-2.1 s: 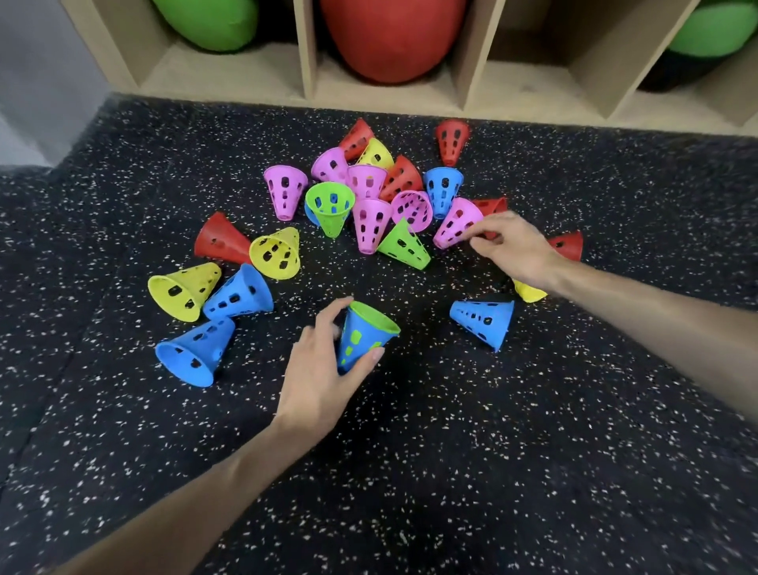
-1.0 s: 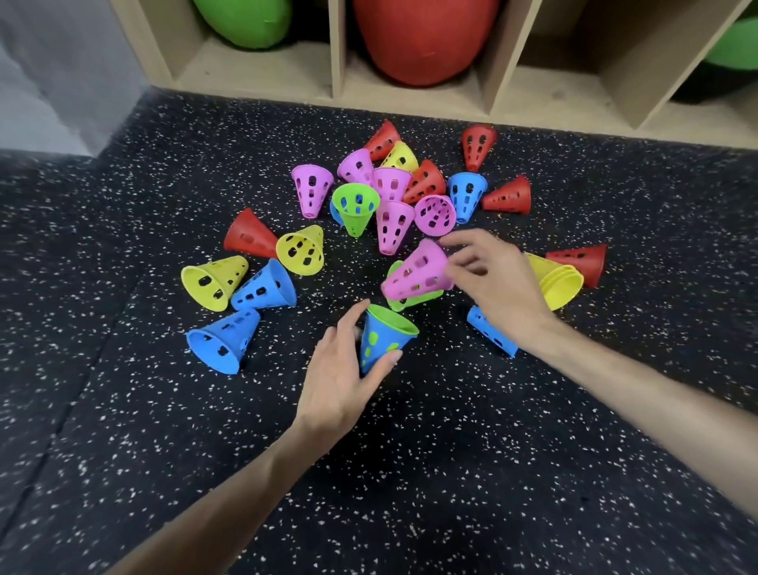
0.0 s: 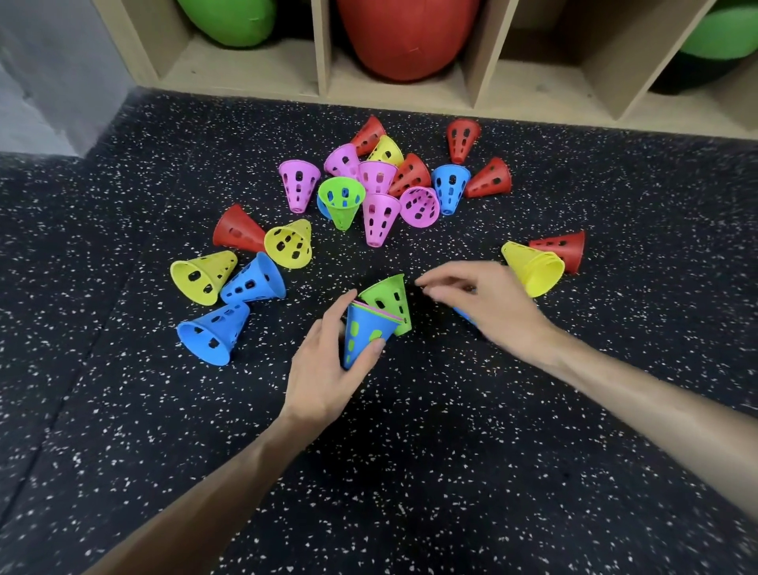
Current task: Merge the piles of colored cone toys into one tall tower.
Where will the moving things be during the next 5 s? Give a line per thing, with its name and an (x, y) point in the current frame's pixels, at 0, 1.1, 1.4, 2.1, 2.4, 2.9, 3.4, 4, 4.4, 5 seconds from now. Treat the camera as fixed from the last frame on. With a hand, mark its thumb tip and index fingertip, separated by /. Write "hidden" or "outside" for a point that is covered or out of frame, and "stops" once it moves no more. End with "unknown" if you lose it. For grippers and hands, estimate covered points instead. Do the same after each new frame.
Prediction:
nested blue and green cones: (367, 333) (369, 326) (366, 325) (361, 321) (375, 291) (401, 280) (537, 211) hidden hidden hidden
red perforated cone: (561, 249) (562, 230) (472, 228) (368, 291) (398, 275) (430, 265) outside hidden hidden hidden
yellow perforated cone: (289, 243) (289, 243) (289, 243) (289, 243) (289, 243) (301, 231) (354, 357) hidden hidden hidden
left hand: (376, 340)/(351, 291) (379, 337)/(354, 285) (375, 334)/(340, 283) (366, 328)/(333, 289) (333, 279)/(317, 253) (319, 256)/(309, 245) (340, 336)/(356, 302) unknown
right hand: (430, 292)/(415, 282) (582, 238)/(575, 223) (499, 232)/(492, 206) (385, 305)/(371, 292) (391, 298)/(386, 275) (418, 285)/(414, 267) (576, 241)/(604, 176) unknown

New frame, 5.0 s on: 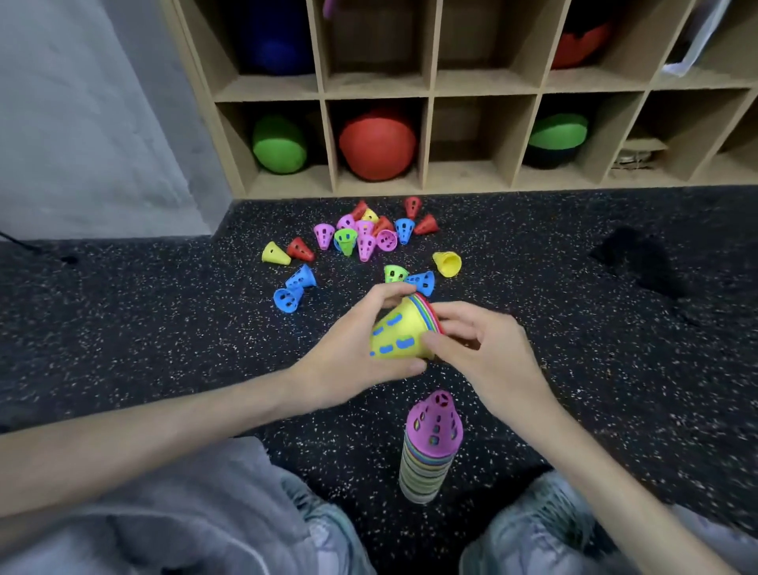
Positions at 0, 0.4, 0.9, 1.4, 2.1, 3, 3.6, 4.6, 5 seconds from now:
yellow perforated cone: (402, 331) (402, 347) (418, 360) (435, 399) (436, 419) (436, 419) hidden hidden hidden
blue perforated cone: (288, 299) (288, 299) (288, 299) (288, 299) (288, 299) (288, 299) (288, 299) (346, 317) (354, 317)
left hand: (423, 366)/(418, 292) (418, 383)/(424, 307) (428, 383)/(408, 319) (450, 420)/(451, 375) (444, 346)/(440, 315) (376, 308)/(369, 283) (307, 313)/(295, 299) (347, 313)/(346, 300) (359, 318)/(350, 295)
right hand: (424, 338)/(413, 314) (426, 365)/(428, 304) (447, 389)/(452, 353) (461, 423)/(454, 392) (463, 348)/(455, 329) (415, 308)/(412, 292) (406, 356)/(404, 332) (424, 332)/(419, 325) (424, 301)/(420, 287)

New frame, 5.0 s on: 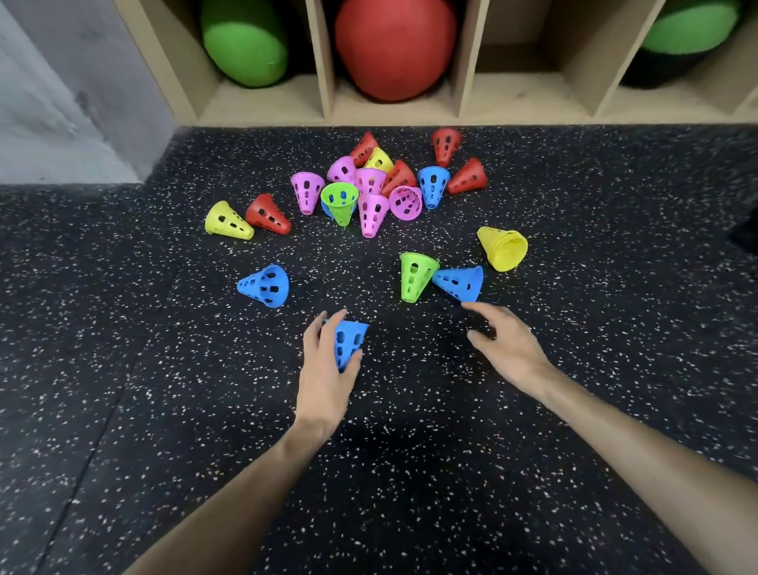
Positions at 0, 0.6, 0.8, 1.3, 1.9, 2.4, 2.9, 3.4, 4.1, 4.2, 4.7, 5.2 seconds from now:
blue perforated cone: (348, 341) (371, 336) (364, 342) (366, 344) (369, 345) (396, 298) (436, 277) (438, 265) (396, 274) (395, 278) hidden hidden
green perforated cone: (416, 275) (416, 275) (416, 275) (402, 287) (366, 323) (406, 279) (448, 261) (453, 249) (402, 262) (400, 267) hidden hidden
pink perforated cone: (372, 213) (372, 213) (372, 213) (372, 213) (372, 213) (372, 213) (372, 213) (379, 244) (382, 292) (383, 297) (391, 296) (401, 288)
left hand: (356, 352)/(342, 312) (377, 346)/(350, 302) (374, 349)/(339, 308) (377, 348)/(341, 310) (377, 349)/(344, 313) (371, 278)/(366, 264) (387, 227)/(382, 189) (385, 230)/(387, 234) (394, 298)/(376, 253) (396, 305)/(375, 260) (409, 302)/(396, 264) (347, 229)/(340, 219)
right hand: (471, 330)/(464, 301) (462, 276)/(452, 252) (431, 284)/(419, 255) (412, 278)/(398, 270) (377, 322)/(360, 319) (407, 294)/(397, 271) (451, 273)/(440, 252) (454, 260)/(446, 242) (405, 275)/(395, 256) (403, 278)/(392, 260) (408, 293)/(390, 279) (419, 280)/(402, 264)

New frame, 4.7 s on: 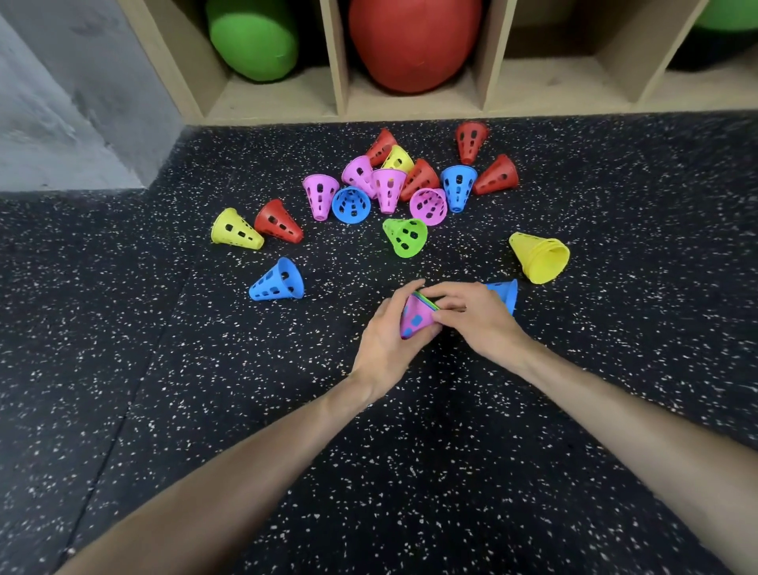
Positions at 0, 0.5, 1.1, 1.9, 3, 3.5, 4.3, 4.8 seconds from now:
pink perforated cone: (417, 315) (428, 306) (394, 279) (410, 291) (423, 275) (644, 104) hidden hidden
yellow perforated cone: (236, 230) (236, 230) (239, 228) (237, 191) (302, 192) (492, 244) hidden hidden
red perforated cone: (277, 222) (277, 222) (277, 222) (277, 222) (317, 215) (444, 301) hidden hidden
left hand: (438, 324)/(422, 280) (366, 241)/(358, 228) (255, 235)/(249, 224) (222, 197)/(221, 180) (304, 201)/(308, 197) (448, 233)/(443, 272) unknown
right hand: (438, 315)/(417, 298) (449, 299)/(430, 281) (417, 273)/(401, 253) (431, 287)/(418, 268) (447, 274)/(437, 249) outside unknown

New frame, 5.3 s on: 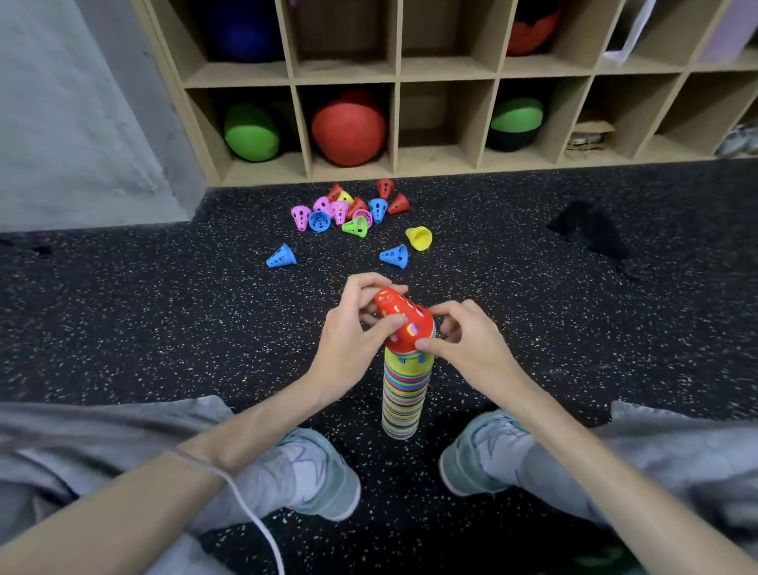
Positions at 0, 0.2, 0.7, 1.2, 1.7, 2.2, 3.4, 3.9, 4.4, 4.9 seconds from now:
tall multicolored cone tower: (405, 390) (405, 390) (405, 390) (405, 390) (403, 368) (414, 353) (391, 280) (379, 280) stops
red perforated cone: (405, 320) (410, 333) (414, 331) (404, 323) (403, 323) (420, 309) (403, 247) (384, 247) (375, 250) (375, 250)
left hand: (401, 314)/(388, 284) (413, 328)/(408, 301) (413, 339)/(409, 300) (403, 327)/(398, 294) (388, 351)/(381, 323) (422, 418)/(395, 372) (390, 328)/(373, 296) (373, 321)/(360, 284) (341, 238)/(330, 219) (345, 204)/(334, 195)
right hand: (414, 342)/(425, 314) (416, 340)/(420, 306) (406, 343)/(410, 304) (402, 334)/(399, 297) (399, 335)/(398, 296) (414, 316)/(416, 280) (395, 244)/(400, 214) (375, 245)/(378, 212) (380, 209)/(373, 186) (388, 176)/(383, 169)

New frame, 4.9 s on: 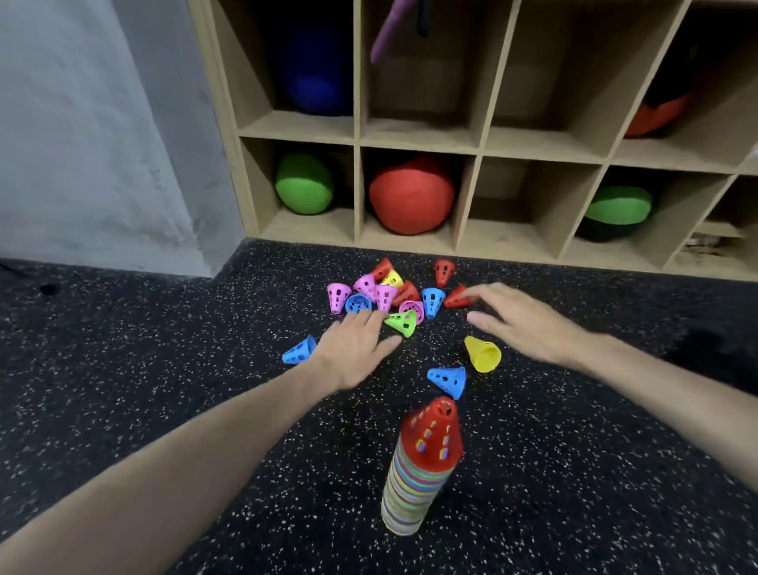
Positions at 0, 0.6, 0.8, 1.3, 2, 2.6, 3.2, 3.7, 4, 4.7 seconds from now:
blue perforated cone: (449, 381) (447, 381) (448, 381) (451, 378) (464, 374) (466, 370) (471, 358) (464, 352) (458, 346) (474, 356)
green perforated cone: (403, 322) (403, 322) (403, 322) (403, 322) (408, 323) (404, 336) (439, 355) (440, 354) (446, 351) (462, 361)
blue perforated cone: (301, 351) (301, 351) (312, 350) (315, 351) (327, 348) stops
left hand: (396, 335)/(383, 312) (342, 366)/(329, 334) (327, 366)/(311, 326) (324, 366)/(312, 335) (411, 339)/(409, 303) (412, 345)/(403, 319) (442, 367)/(450, 334) (432, 363)/(439, 335) (439, 359)/(442, 336) (429, 319)/(416, 300)
right hand: (471, 317)/(462, 297) (458, 380)/(450, 364) (449, 382)/(442, 368) (458, 377)/(449, 368) (476, 372)/(467, 357) (480, 367)/(472, 349) (487, 358)/(484, 340) (473, 352)/(469, 337) (459, 352)/(457, 334) (476, 361)/(473, 347)

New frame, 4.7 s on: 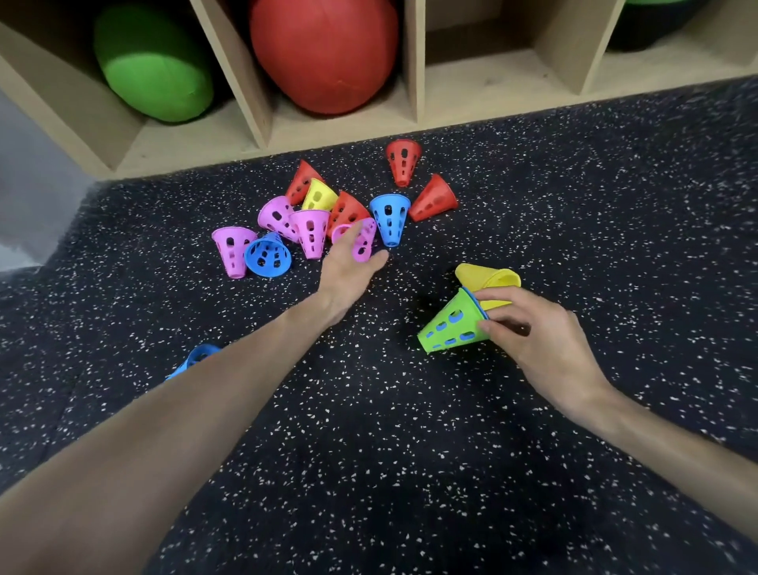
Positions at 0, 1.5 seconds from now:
blue perforated cone: (475, 303) (408, 310)
green perforated cone: (455, 324) (405, 314)
pink perforated cone: (359, 238) (398, 337)
left hand: (386, 254)/(360, 224) (416, 331)/(400, 285)
right hand: (479, 324)/(470, 301) (424, 335)/(401, 305)

